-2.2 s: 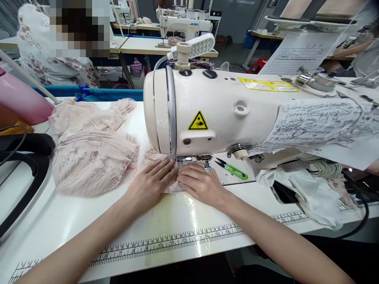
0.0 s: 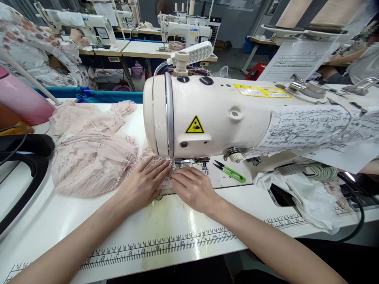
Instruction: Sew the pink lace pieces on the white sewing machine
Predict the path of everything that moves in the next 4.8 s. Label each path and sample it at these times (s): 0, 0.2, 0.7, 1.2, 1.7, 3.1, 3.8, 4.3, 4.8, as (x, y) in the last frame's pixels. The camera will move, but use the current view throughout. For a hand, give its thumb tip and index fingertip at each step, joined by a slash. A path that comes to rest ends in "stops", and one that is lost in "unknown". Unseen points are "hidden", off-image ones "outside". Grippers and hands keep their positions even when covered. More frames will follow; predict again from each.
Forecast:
left hand: (162, 184)/(173, 167) (164, 183)/(173, 168) (166, 182)/(173, 169) (169, 182)/(175, 168) (170, 181)/(175, 168) (163, 189)/(161, 196) (164, 192)/(164, 200) (166, 195)/(174, 171) (164, 193)/(174, 172)
right hand: (180, 178)/(173, 184) (181, 178)/(176, 182) (183, 175)/(179, 179) (184, 173)/(180, 172) (186, 170)/(182, 168) (170, 196)/(172, 194) (173, 194)/(174, 197) (174, 194)/(172, 197) (171, 192)/(169, 197)

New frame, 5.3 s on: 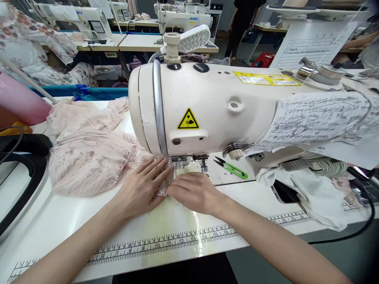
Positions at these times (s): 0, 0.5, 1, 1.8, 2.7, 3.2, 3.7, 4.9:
pink lace piece: (151, 161) (150, 161) (148, 159) (146, 158) (145, 155) (144, 153) (142, 153) (142, 149)
left hand: (166, 190)/(173, 167) (166, 188)/(174, 167) (167, 186)/(175, 166) (162, 179)/(170, 175) (164, 178)/(172, 167) (166, 178)/(174, 167) (165, 178)/(177, 169) (168, 177)/(170, 160)
right hand: (173, 186)/(170, 191) (179, 180)/(176, 184) (182, 174)/(180, 177) (178, 176)/(173, 182) (180, 170)/(174, 172) (182, 167)/(177, 166) (183, 165)/(178, 162) (175, 173)/(173, 162)

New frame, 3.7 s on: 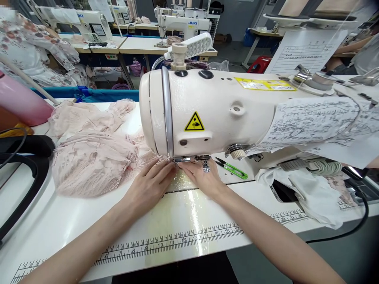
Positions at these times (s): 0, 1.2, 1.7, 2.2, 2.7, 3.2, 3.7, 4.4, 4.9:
pink lace piece: (145, 154) (145, 150) (144, 146) stops
pink lace piece: (94, 164) (94, 164) (94, 164) (90, 162) (89, 164) outside (147, 254) (161, 207) (163, 202)
left hand: (167, 179)/(179, 170) (170, 178)/(171, 161) (170, 178)/(171, 161) (114, 173)/(110, 176) (97, 179)/(105, 180) outside (149, 183)/(155, 191) (178, 190)/(180, 169) (176, 184)/(178, 166)
right hand: (184, 165)/(179, 163) (177, 174)/(175, 163) (184, 164)/(183, 165) (184, 166)/(183, 167) (184, 167)/(182, 168) (183, 167)/(181, 167) (187, 165)/(183, 165) (190, 171)/(178, 165) (189, 171)/(180, 164)

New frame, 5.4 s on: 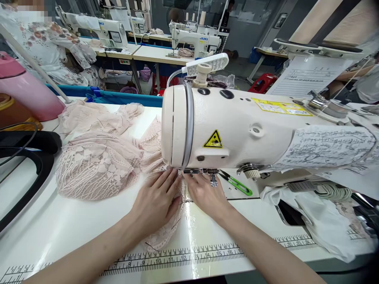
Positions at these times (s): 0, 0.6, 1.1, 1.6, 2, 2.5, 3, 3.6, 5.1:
pink lace piece: (163, 211) (163, 208) (164, 202) (166, 196) (168, 189) (168, 187) (165, 184) (165, 182) (165, 177)
left hand: (179, 195)/(183, 176) (182, 195)/(184, 177) (155, 258)/(166, 248) (157, 225)/(177, 215) (177, 210)/(178, 207) (176, 199)/(178, 201) (173, 199)/(173, 204) (173, 202)/(180, 192) (178, 198)/(175, 186)
right hand: (193, 181)/(186, 171) (194, 182)/(184, 173) (199, 195)/(194, 202) (202, 194)/(199, 200) (193, 197)/(192, 201) (189, 200)/(190, 206) (186, 200)/(182, 202) (185, 198)/(180, 198) (181, 194)/(178, 196)

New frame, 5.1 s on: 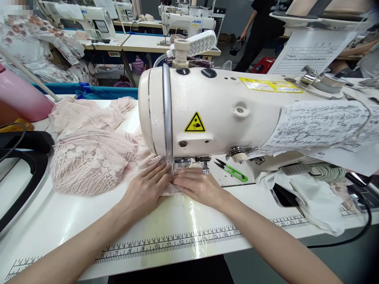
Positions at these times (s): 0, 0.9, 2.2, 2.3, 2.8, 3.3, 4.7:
pink lace piece: (159, 169) (157, 166) (157, 165) (157, 165) (155, 163) (153, 162) (149, 160)
left hand: (173, 188)/(170, 177) (163, 180)/(171, 167) (166, 182)/(173, 176) (165, 180)/(171, 176) (161, 177)/(172, 171) (162, 179)/(172, 172) (172, 179)/(177, 169)
right hand: (176, 184)/(173, 186) (177, 177)/(172, 180) (184, 173)/(177, 173) (181, 174)/(174, 174) (175, 178)/(171, 180) (175, 179)/(171, 181) (184, 170)/(175, 168)

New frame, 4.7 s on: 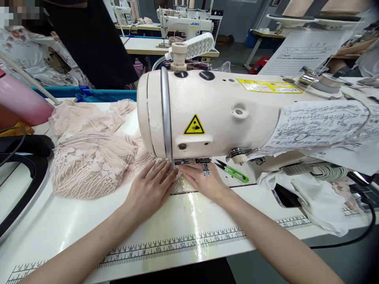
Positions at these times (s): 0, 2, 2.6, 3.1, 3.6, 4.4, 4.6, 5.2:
left hand: (173, 181)/(178, 170) (171, 181)/(175, 169) (175, 181)/(177, 168) (174, 182)/(178, 169) (170, 181)/(173, 171) (172, 180)/(173, 167) stops
right hand: (185, 171)/(176, 170) (183, 173)/(178, 177) unknown

